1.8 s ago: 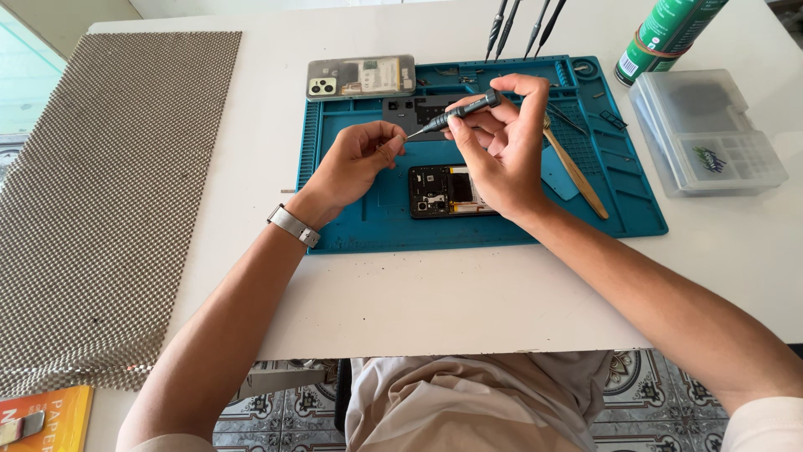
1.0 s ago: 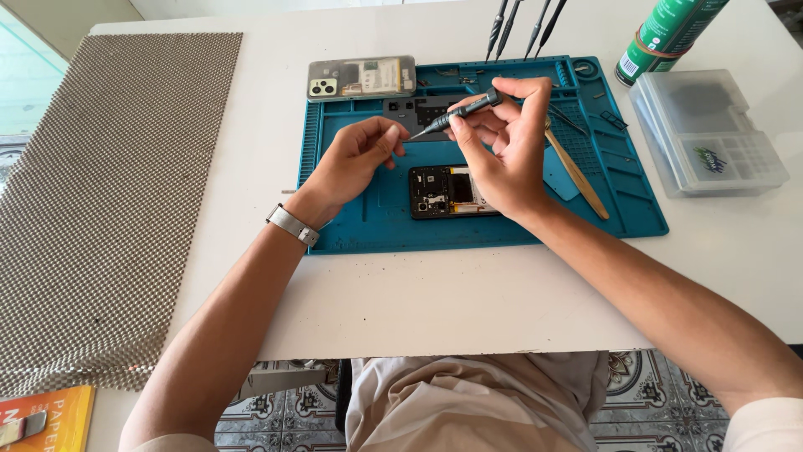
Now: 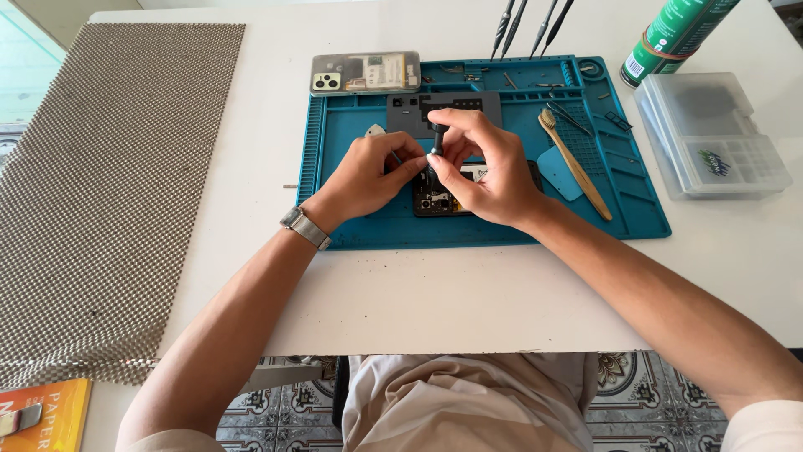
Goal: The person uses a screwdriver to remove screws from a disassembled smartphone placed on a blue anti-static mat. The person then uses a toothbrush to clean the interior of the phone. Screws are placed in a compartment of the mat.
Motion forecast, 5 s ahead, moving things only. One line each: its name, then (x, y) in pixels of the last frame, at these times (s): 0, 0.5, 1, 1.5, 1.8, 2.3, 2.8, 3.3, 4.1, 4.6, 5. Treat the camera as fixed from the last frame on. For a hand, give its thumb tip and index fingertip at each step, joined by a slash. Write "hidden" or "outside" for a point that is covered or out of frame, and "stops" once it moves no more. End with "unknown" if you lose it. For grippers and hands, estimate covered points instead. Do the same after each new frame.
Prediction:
dark precision screwdriver: (437, 148) (437, 153) (439, 158) (437, 156) (440, 155) (438, 154) (448, 141) (564, 41) (459, 122) (433, 146) (427, 150)
left hand: (423, 164)/(419, 163) (423, 160)/(416, 166) (400, 133)/(395, 140) (389, 154)/(391, 144) (391, 167)/(400, 159) (396, 157)/(403, 145) (400, 153)/(398, 147) (398, 152)/(394, 151) (392, 149)/(391, 151) (383, 157)/(388, 156) (377, 160)/(387, 158)
right hand: (433, 160)/(431, 119) (438, 154)/(431, 127) (443, 150)/(443, 143) (440, 160)/(441, 149) (433, 165)/(439, 147) (436, 164)/(437, 133) (440, 149)/(454, 103) (548, 44)/(601, 14) (453, 130)/(472, 95) (434, 154)/(444, 119) (424, 160)/(429, 140)

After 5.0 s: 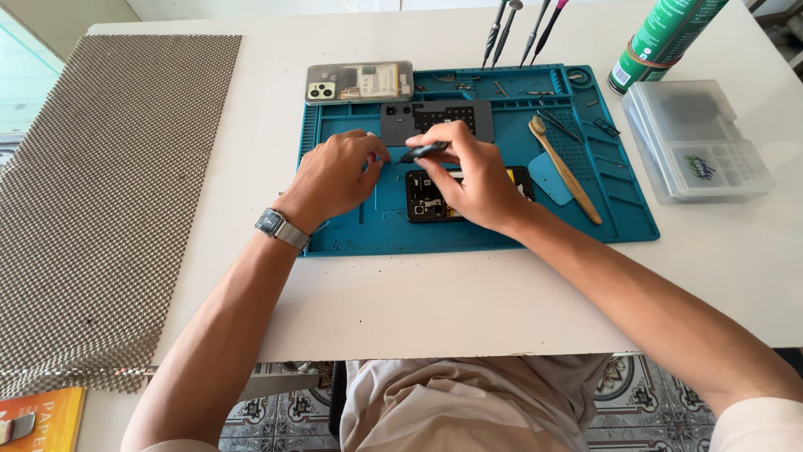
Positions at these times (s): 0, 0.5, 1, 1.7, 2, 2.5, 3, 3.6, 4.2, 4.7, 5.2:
dark precision screwdriver: (420, 152) (418, 155) (419, 152) (428, 144) (432, 139) (433, 138) (433, 138) (433, 138) (438, 131) (490, 127) (458, 166)
left hand: (372, 163)/(382, 160) (367, 166)/(380, 162) (375, 166)/(386, 160) (388, 173)/(394, 157) (398, 172)/(398, 158) (396, 166)/(393, 161) (396, 166)/(393, 162) (395, 165)/(393, 162) (406, 168)/(401, 154) (412, 175)/(408, 169) (415, 177)/(408, 169)
right hand: (418, 162)/(423, 142) (416, 167)/(418, 145) (418, 164)/(420, 143) (425, 152)/(435, 130) (431, 147)/(444, 123) (432, 145)/(446, 121) (430, 145)/(444, 122) (431, 146)/(445, 121) (436, 137)/(451, 110) (486, 137)/(513, 91) (458, 175)/(465, 131)

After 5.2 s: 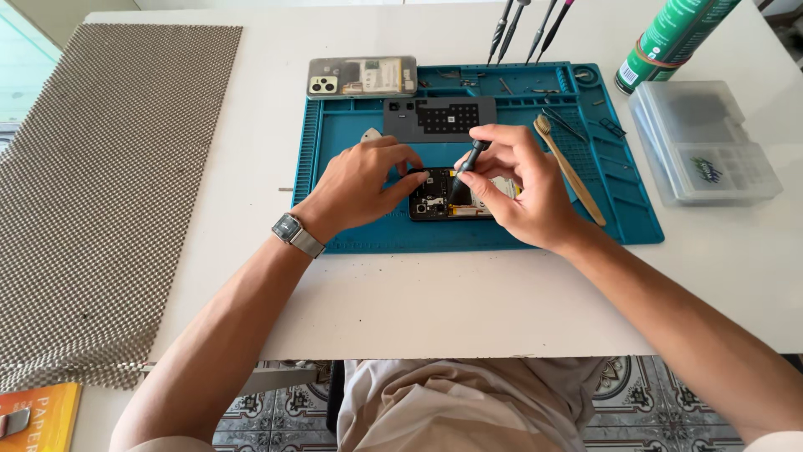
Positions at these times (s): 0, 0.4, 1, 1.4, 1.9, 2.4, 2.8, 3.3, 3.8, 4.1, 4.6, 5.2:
dark precision screwdriver: (467, 168) (467, 168) (462, 174) (460, 178) (462, 180) (459, 181) (459, 180) (466, 177) (603, 97) (588, 119) (547, 120) (576, 104)
wooden toothbrush: (571, 172) (571, 172) (571, 172) (571, 172) (571, 172) (571, 172) (571, 172) (571, 172) (571, 172) (572, 172) (514, 178) (512, 180)
left hand: (422, 178)/(414, 169) (422, 178)/(415, 169) (422, 179)/(413, 170) (422, 177)/(414, 170) (422, 178)/(414, 172) (423, 178)/(415, 172) (423, 178)/(415, 171) (423, 178)/(415, 171) (424, 178)/(414, 171) (425, 178)/(415, 170) (461, 188)/(450, 187) (473, 220)/(510, 202)
right hand: (466, 178)/(476, 133) (467, 180)/(477, 136) (460, 189)/(464, 148) (460, 193)/(463, 160) (467, 191)/(469, 165) (463, 199)/(464, 165) (460, 201)/(459, 163) (466, 187)/(474, 154) (571, 100)/(574, 84) (556, 156)/(575, 154) (515, 154)/(529, 154) (561, 101)/(550, 143)

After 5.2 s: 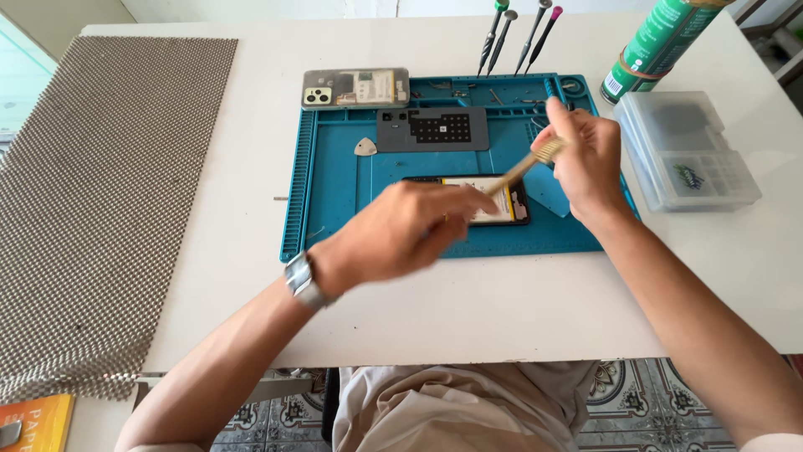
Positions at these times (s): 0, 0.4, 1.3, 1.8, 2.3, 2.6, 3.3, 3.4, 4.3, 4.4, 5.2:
dark precision screwdriver: (566, 109) (558, 112) (500, 162) (473, 173) (457, 179) (479, 136) (406, 118) (403, 125) (453, 128) (453, 129) (447, 138)
wooden toothbrush: (502, 183) (461, 157) (387, 109) (385, 132) (381, 133) (366, 130) (369, 142) stops
right hand: (551, 106)/(541, 148) (545, 109)/(540, 149) (493, 167)/(499, 124) (460, 188)/(487, 133) (443, 194)/(472, 155) (462, 143)/(495, 108) (392, 121)/(416, 88) (392, 127)/(414, 93) (450, 122)/(477, 88) (451, 124)/(477, 92) (442, 136)/(468, 104)

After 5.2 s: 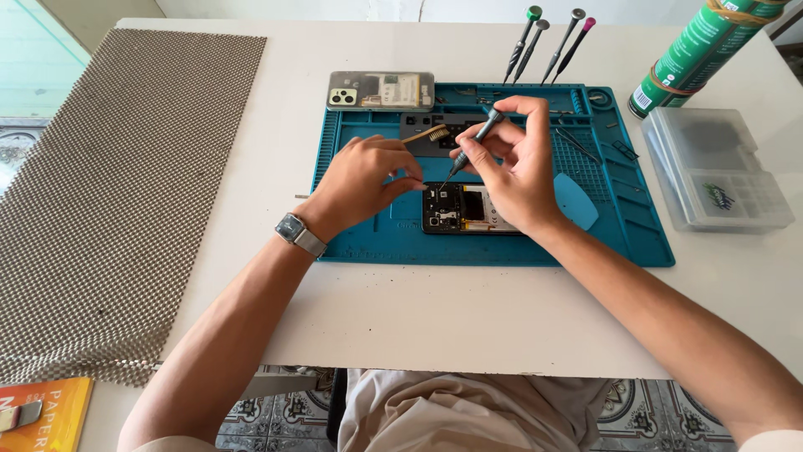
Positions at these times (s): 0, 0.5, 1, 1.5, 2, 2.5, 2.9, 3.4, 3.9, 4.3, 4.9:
dark precision screwdriver: (472, 146) (458, 162) (473, 148) (478, 146) (486, 142) (488, 143) (485, 144) (484, 145) (486, 147) (468, 177) (457, 187)
left hand: (424, 190)/(415, 183) (418, 190)/(415, 177) (437, 205)/(450, 159) (442, 197)/(451, 160) (442, 192)/(456, 160) (440, 190)/(456, 139) (443, 192)/(455, 142) (443, 191)/(456, 143) (447, 195)/(457, 139) (412, 160)/(410, 133) (408, 163)/(402, 147)
right hand: (467, 144)/(495, 113) (451, 164)/(475, 133) (467, 147)/(499, 118) (474, 142)/(506, 112) (483, 137)/(516, 109) (482, 140)/(519, 112) (480, 144)/(516, 114) (480, 144)/(515, 114) (479, 146)/(517, 117) (462, 173)/(486, 143) (448, 195)/(468, 161)

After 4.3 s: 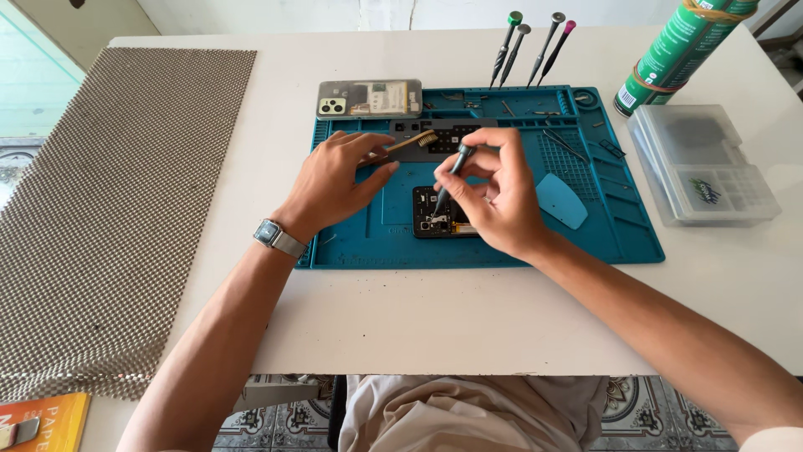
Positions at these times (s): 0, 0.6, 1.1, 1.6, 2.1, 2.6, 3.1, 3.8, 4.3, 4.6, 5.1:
dark precision screwdriver: (450, 181) (440, 191) (431, 199) (440, 195) (436, 193) (435, 194) (432, 181) (425, 154) (427, 152) (432, 148) (446, 157)
left hand: (396, 166)/(392, 140) (392, 170)/(386, 154) (391, 171)/(386, 154) (392, 172)/(387, 155) (393, 173)/(387, 157) (394, 178)/(392, 160) (399, 184)/(396, 161) (398, 191)/(398, 172) (399, 193)/(398, 173) (400, 193)/(399, 172) (387, 183)/(395, 166)
right hand: (445, 177)/(466, 147) (432, 199)/(449, 165) (428, 214)/(433, 187) (436, 199)/(447, 180) (434, 209)/(439, 178) (428, 224)/(436, 171) (428, 203)/(434, 154) (425, 160)/(446, 134) (429, 157)/(449, 131) (432, 153)/(458, 125) (440, 170)/(465, 130)

